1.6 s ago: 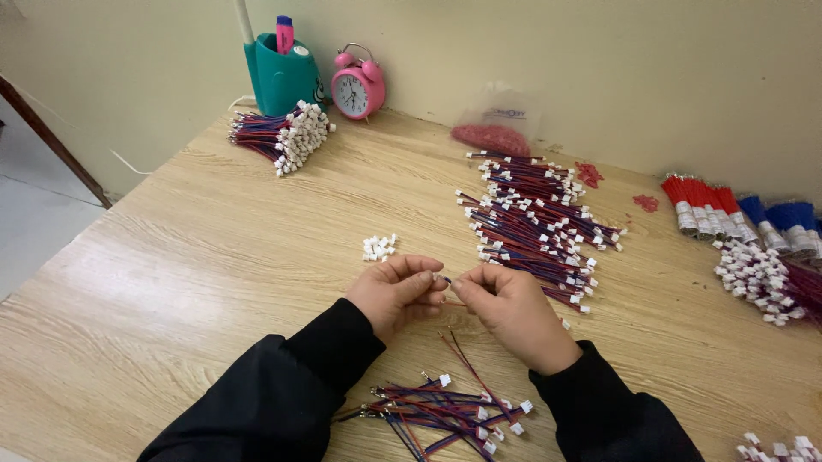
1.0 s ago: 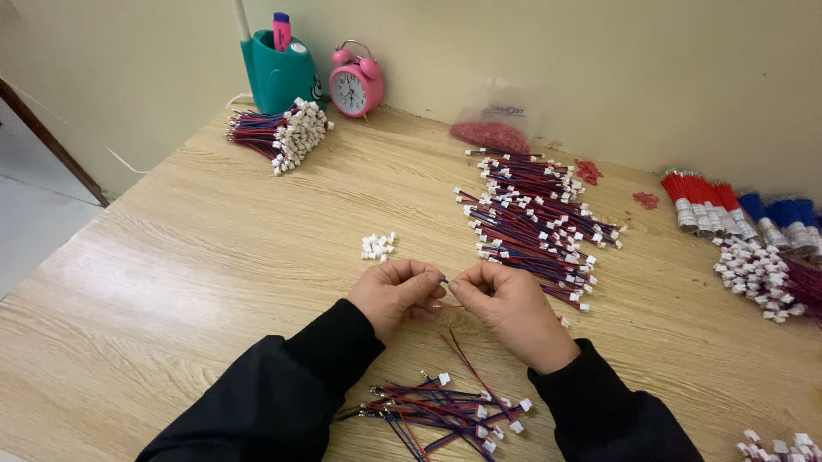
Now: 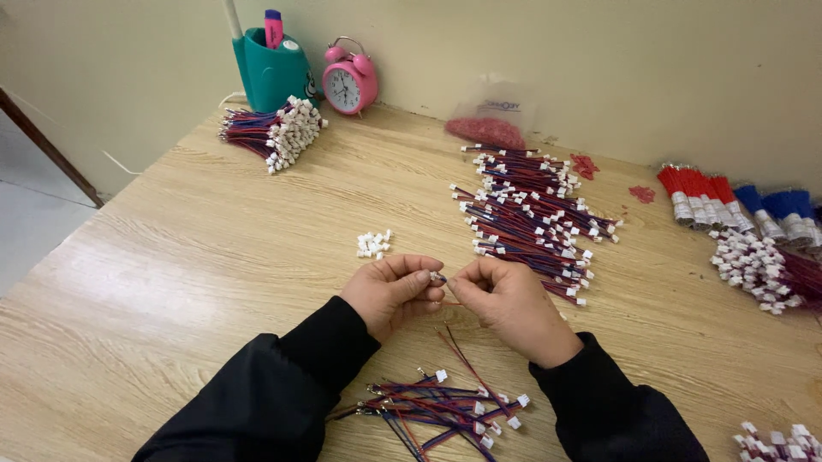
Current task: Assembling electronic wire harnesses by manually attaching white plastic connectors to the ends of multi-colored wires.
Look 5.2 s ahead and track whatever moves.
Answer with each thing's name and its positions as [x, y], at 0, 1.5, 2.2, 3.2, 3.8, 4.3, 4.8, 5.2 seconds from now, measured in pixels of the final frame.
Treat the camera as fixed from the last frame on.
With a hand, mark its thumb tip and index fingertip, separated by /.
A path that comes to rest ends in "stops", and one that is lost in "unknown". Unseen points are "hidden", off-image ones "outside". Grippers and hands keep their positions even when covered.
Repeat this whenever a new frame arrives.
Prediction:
red and blue wire pair with white plug: [450, 287] [453, 292] [455, 283] [462, 283] [461, 287] [470, 299] stops
red and blue wire pair with white plug: [477, 376] [477, 376] [477, 376] [477, 376] [477, 376] [477, 376] [477, 322] [481, 290]
small white plastic connector: [433, 276] [437, 279] [430, 273] [432, 277] [434, 278] [461, 281] stops
left hand: [428, 276]/[437, 268] [433, 278]/[441, 271] [430, 273]/[436, 264] [429, 274]/[436, 268] [433, 278]/[438, 271] [445, 289]/[448, 261] [475, 335]/[477, 271] [449, 293]/[452, 296]
right hand: [458, 286]/[457, 288] [452, 282]/[450, 285] [448, 283]/[450, 288] [453, 281]/[455, 291] [445, 280]/[447, 287] [487, 321]/[491, 311] [489, 335]/[500, 340] [522, 270]/[497, 278]

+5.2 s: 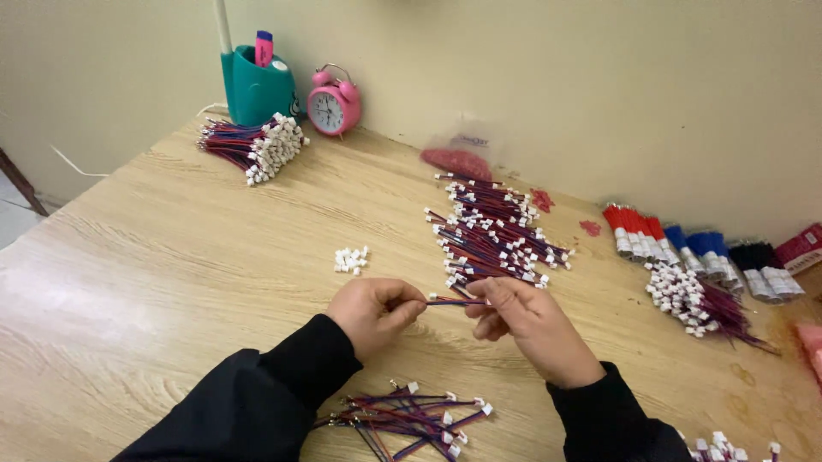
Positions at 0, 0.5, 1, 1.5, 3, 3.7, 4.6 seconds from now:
red and blue wire pair with white plug: [452, 303] [438, 308] [445, 302] [427, 309] [431, 303] [424, 316] [418, 321]
left hand: [422, 306]/[424, 310] [433, 322]/[434, 298] [411, 301]/[412, 306] [416, 310]/[416, 315] [421, 297]/[422, 300] [355, 275]/[356, 267] [364, 273]/[360, 276]
right hand: [489, 286]/[467, 293] [464, 310]/[451, 297] [483, 307]/[474, 301] [425, 316]/[425, 309] [430, 306]/[425, 307] [423, 317]/[432, 330] [420, 323]/[427, 336]

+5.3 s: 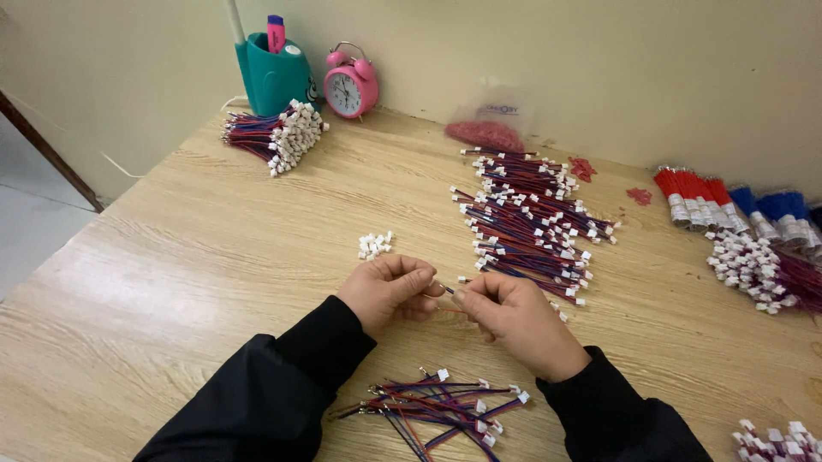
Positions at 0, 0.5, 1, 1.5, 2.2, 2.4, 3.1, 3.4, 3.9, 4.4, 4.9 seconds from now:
red and blue wire pair with white plug: [456, 298] [456, 296] [458, 293] [462, 293] [459, 297] [461, 298] [463, 298] [463, 298] [462, 300] [461, 301] [483, 293]
left hand: [431, 273]/[434, 272] [442, 286]/[442, 283] [441, 284]/[444, 280] [436, 278]/[439, 271] [433, 279]/[440, 277] [434, 280]/[440, 278] [436, 280]/[441, 277] [435, 281]/[441, 278] [437, 284]/[442, 279] [440, 287]/[443, 282] [432, 274]/[438, 267]
right hand: [460, 298]/[460, 303] [460, 298]/[458, 299] [458, 288]/[458, 296] [462, 289]/[462, 294] [462, 294]/[463, 299] [463, 295]/[463, 299] [461, 296]/[464, 300] [463, 297]/[465, 302] [460, 298]/[461, 303] [458, 300]/[457, 305] [453, 290]/[446, 285]

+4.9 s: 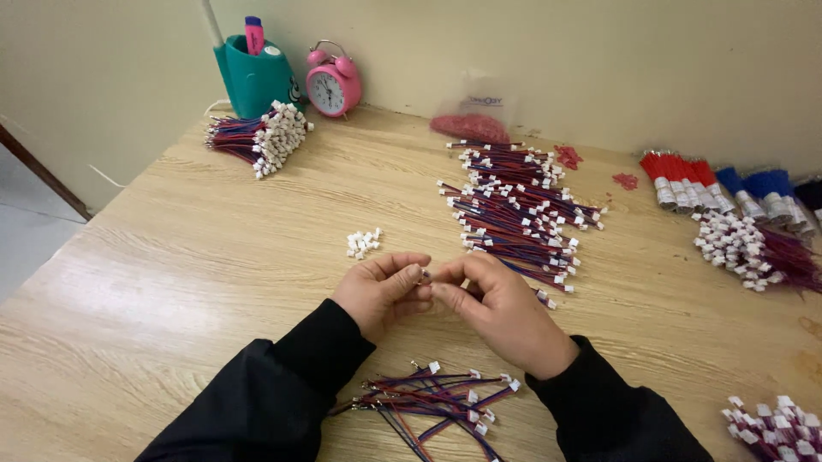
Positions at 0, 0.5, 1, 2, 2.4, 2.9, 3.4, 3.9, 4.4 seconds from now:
red and blue wire pair with white plug: [460, 285] [458, 285] [438, 279] [438, 281] [437, 281] [446, 292] stops
red and blue wire pair with white plug: [405, 377] [405, 377] [405, 377] [405, 377] [405, 377] [398, 379] [450, 311] [451, 306] [457, 289]
left hand: [420, 269]/[426, 263] [419, 267]/[427, 266] [422, 270]/[429, 269] [429, 277]/[433, 272] [423, 269]/[426, 261] [432, 285]/[437, 268] [448, 301]/[461, 320] [448, 305]/[446, 313] [425, 290]/[422, 300]
right hand: [439, 284]/[432, 279] [431, 291]/[431, 286] [444, 286]/[445, 287] [443, 286]/[443, 294] [456, 290]/[449, 277] [432, 372]/[438, 360] [465, 315]/[465, 319] [463, 308]/[465, 298] [488, 284]/[487, 264]

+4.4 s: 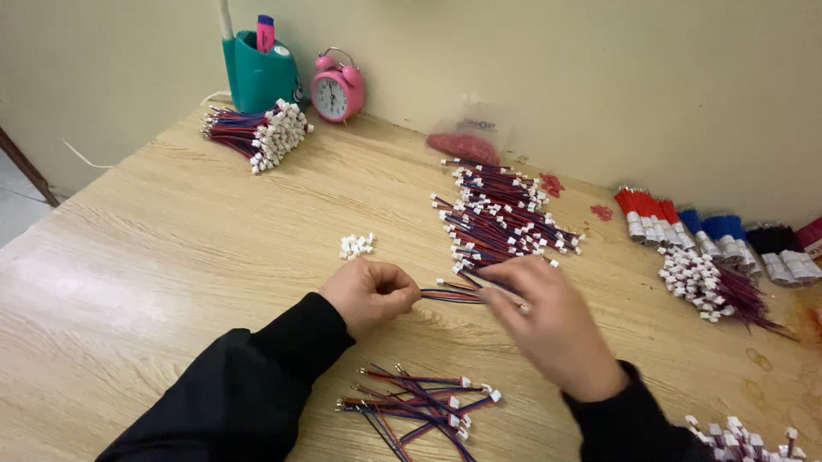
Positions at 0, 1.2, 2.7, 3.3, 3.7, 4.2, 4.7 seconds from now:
red and blue wire pair with white plug: [450, 296] [435, 287] [427, 313] [444, 305] [443, 306] [441, 311] [437, 314]
left hand: [417, 296]/[412, 306] [422, 283]/[419, 286] [365, 243]/[370, 239] [368, 253]/[364, 250] [358, 245]/[372, 234] [363, 247]/[381, 239] [376, 253]/[376, 248]
right hand: [482, 293]/[481, 274] [442, 293]/[437, 286] [426, 310]/[432, 322] [443, 303]/[449, 314] [442, 303]/[447, 315] [447, 309]/[442, 311] [441, 311]/[439, 313]

